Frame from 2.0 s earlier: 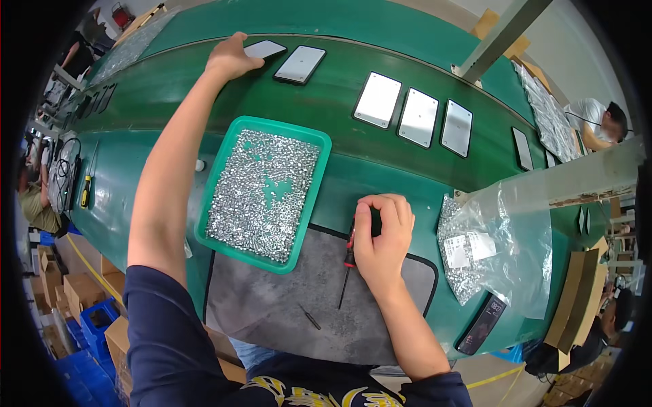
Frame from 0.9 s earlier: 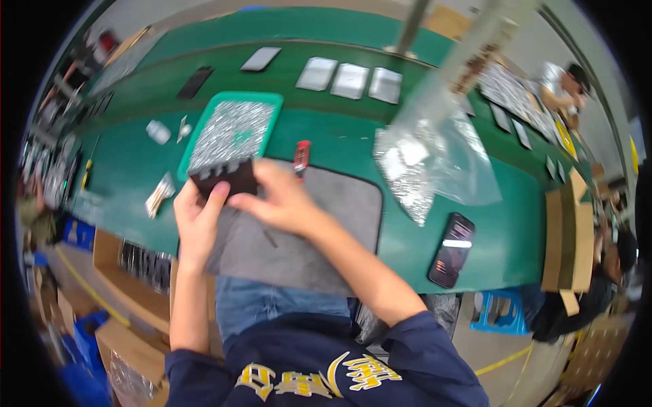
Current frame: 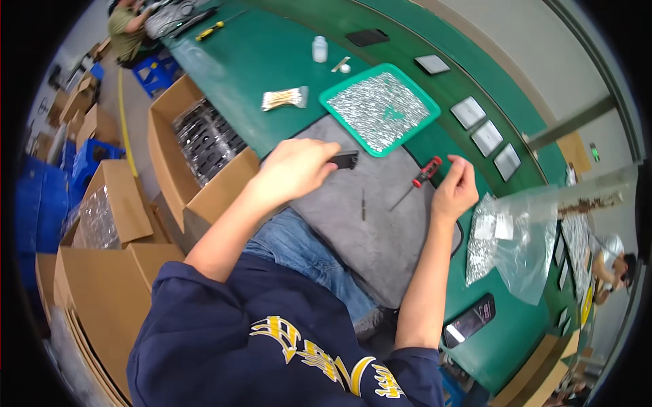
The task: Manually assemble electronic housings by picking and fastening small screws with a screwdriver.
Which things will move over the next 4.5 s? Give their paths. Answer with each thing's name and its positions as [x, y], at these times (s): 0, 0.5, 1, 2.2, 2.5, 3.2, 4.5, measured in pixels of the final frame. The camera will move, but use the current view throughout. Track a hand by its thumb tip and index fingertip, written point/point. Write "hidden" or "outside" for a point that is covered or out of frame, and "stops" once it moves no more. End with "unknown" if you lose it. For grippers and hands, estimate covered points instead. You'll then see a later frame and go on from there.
black housing with silver plate: [340, 160] [349, 162] [318, 148] [336, 149] [337, 150] [351, 168] [353, 163]
small silver nut: hidden hidden hidden hidden hidden [380, 125] [354, 161]
left hand: [326, 168]/[323, 157] [333, 168]/[331, 159] [304, 159]/[307, 150] [311, 159]/[311, 151] [311, 160]/[313, 151] [321, 177]/[324, 169] [318, 171]/[327, 160]
right hand: [459, 161]/[449, 159] [464, 163]/[453, 163] [467, 183]/[452, 183] [375, 121]/[374, 110] [383, 119]/[379, 113] [388, 129]/[384, 122] [353, 173]/[350, 162]

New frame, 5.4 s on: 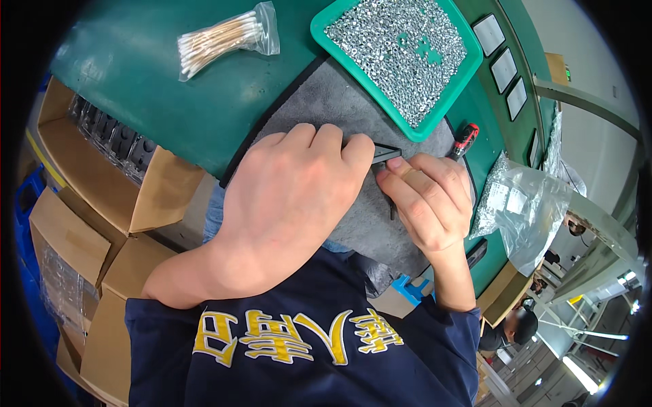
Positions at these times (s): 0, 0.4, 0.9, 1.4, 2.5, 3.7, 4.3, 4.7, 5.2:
black housing with silver plate: [382, 153] [383, 152] [381, 156] [386, 157] [389, 158] [338, 177] [336, 179] [342, 175] [369, 155]
red and black screwdriver: [459, 150] [459, 150] [482, 144] [482, 197] [468, 199] [363, 264] [359, 266] [367, 258] [519, 198]
left hand: [319, 168]/[335, 152] [317, 167]/[334, 150] [326, 165]/[340, 153] [328, 164]/[340, 154] [331, 167]/[348, 154] [316, 178]/[348, 153] [316, 178]/[345, 156] [319, 175]/[348, 151] [327, 165]/[347, 143]
right hand: [382, 177]/[381, 176] [435, 175]/[445, 166] [479, 141]/[491, 118] [606, 222]/[559, 276] [573, 261]/[511, 285] [350, 373]/[386, 351] [355, 375]/[381, 350] [374, 374]/[389, 348] [563, 177]/[557, 172]

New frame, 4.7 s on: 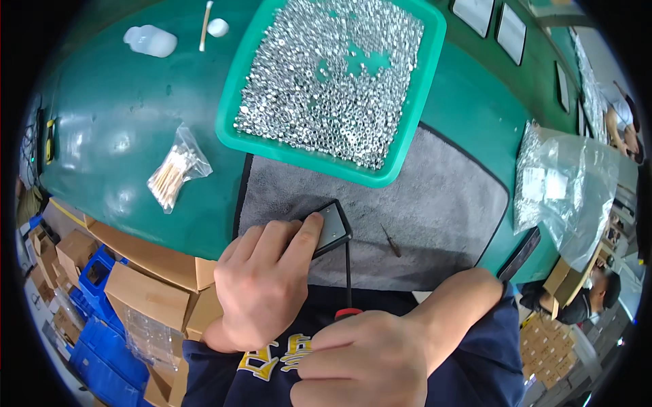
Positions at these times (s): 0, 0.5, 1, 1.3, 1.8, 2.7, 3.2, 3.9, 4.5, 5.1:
black housing with silver plate: [330, 228] [327, 221] hidden outside outside outside outside hidden hidden hidden
black housing with silver plate: hidden outside outside outside outside [311, 249] [295, 238] [270, 251] [342, 228] [359, 205]
red and black screwdriver: [348, 311] [500, 245] [449, 166] stops
small silver nut: hidden hidden hidden hidden hidden hidden hidden [395, 84] [370, 85] [402, 190]
left hand: [299, 243]/[314, 216] [301, 234]/[308, 212] outside outside outside [327, 266]/[347, 225] [317, 245]/[327, 213] [252, 268]/[246, 261] [310, 248]/[316, 238] [321, 229]/[324, 222]
right hand: outside/[310, 401] [572, 205]/[561, 198] [494, 111]/[485, 99] [481, 114]/[473, 106] [467, 110]/[470, 100] [455, 113]/[455, 98] [373, 86]/[361, 73] [406, 96]/[390, 79] [387, 97]/[374, 80] [400, 205]/[408, 175]

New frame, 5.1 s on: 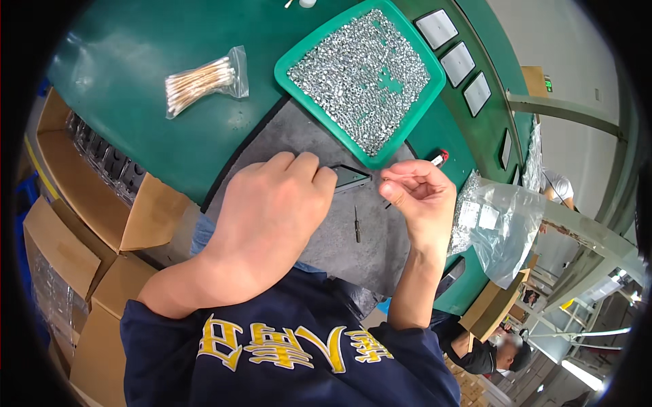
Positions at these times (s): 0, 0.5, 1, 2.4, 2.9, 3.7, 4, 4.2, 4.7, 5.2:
black housing with silver plate: [348, 178] [356, 179] [359, 178] [348, 187] [346, 189] [351, 191] [351, 191] [351, 192] [328, 193] [309, 204]
red and black screwdriver: [435, 162] [435, 162] [435, 162] [450, 174] [438, 215] [388, 229] [394, 233] [421, 229] [374, 251] [349, 282]
left hand: [304, 194]/[312, 185] [314, 192]/[323, 185] [312, 195]/[322, 188] [304, 197]/[307, 196] [302, 198]/[305, 199] [304, 203]/[311, 194] [303, 205]/[309, 195] [302, 204]/[310, 195] [298, 203]/[307, 191] [291, 206]/[316, 180]
right hand: [377, 191]/[391, 168] [370, 199]/[384, 183] [368, 206]/[364, 204] [456, 157]/[464, 139] [555, 218]/[520, 269] [506, 299]/[439, 322] [496, 303]/[444, 318] [516, 256]/[477, 286] [359, 370]/[345, 352] [341, 369]/[359, 352]

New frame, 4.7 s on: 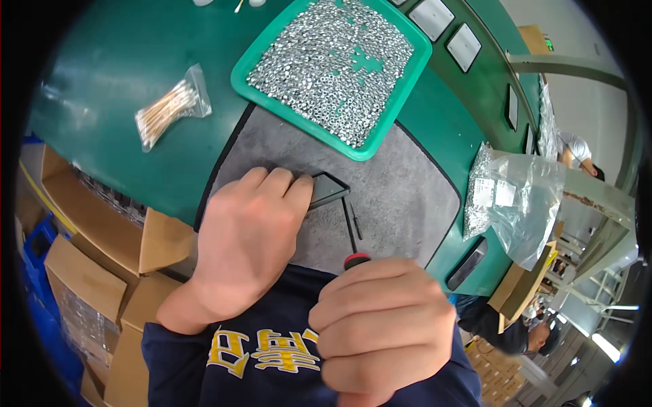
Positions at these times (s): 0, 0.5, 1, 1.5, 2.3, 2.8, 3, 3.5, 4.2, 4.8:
black housing with silver plate: [325, 190] [312, 201] [307, 204] [310, 208] [306, 191] outside outside outside stops
black housing with silver plate: outside outside outside outside outside outside outside outside outside [334, 160]
red and black screwdriver: [357, 260] [350, 285] [349, 285] [344, 287] [487, 211] [448, 142] stops
left hand: [290, 207]/[298, 194] [284, 211]/[306, 181] [279, 213]/[303, 183] [280, 214]/[303, 185] [289, 204]/[299, 184] outside outside outside outside [343, 212]/[353, 202]
right hand: [333, 394]/[335, 367] [324, 387]/[354, 365] [326, 389]/[359, 366] [308, 381]/[349, 364] [534, 188]/[515, 206] [468, 130]/[459, 124] [464, 129]/[455, 124] [462, 130]/[453, 127] [459, 129]/[450, 127] [356, 209]/[356, 173]

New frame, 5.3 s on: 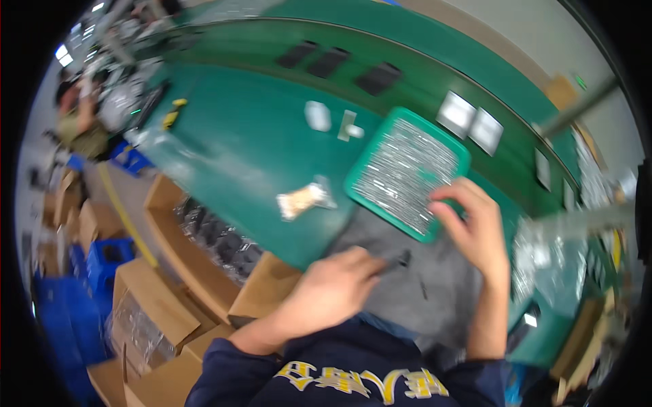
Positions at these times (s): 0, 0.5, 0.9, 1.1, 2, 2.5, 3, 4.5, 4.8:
black housing with silver plate: [389, 266] [412, 259] [413, 257] [421, 256] [409, 255] [415, 261] hidden [421, 259] [421, 260]
red and black screwdriver: [478, 223] [478, 223] [478, 223] [478, 223] [478, 223] [478, 223] [478, 223] [453, 253] [443, 254]
small silver nut: hidden hidden hidden hidden [446, 228] [433, 262] [426, 265] hidden hidden
left hand: [372, 282]/[381, 267] [382, 274]/[385, 264] [387, 271]/[391, 260] [390, 271]/[395, 260] [391, 268]/[400, 253] [388, 272]/[400, 254] unknown
right hand: [434, 221]/[435, 209] [433, 201]/[430, 190] [430, 200]/[426, 191] [429, 198]/[425, 189] [447, 234]/[445, 218] [433, 271]/[433, 252] [427, 268]/[427, 251] [539, 235]/[517, 277] [522, 231]/[500, 279]

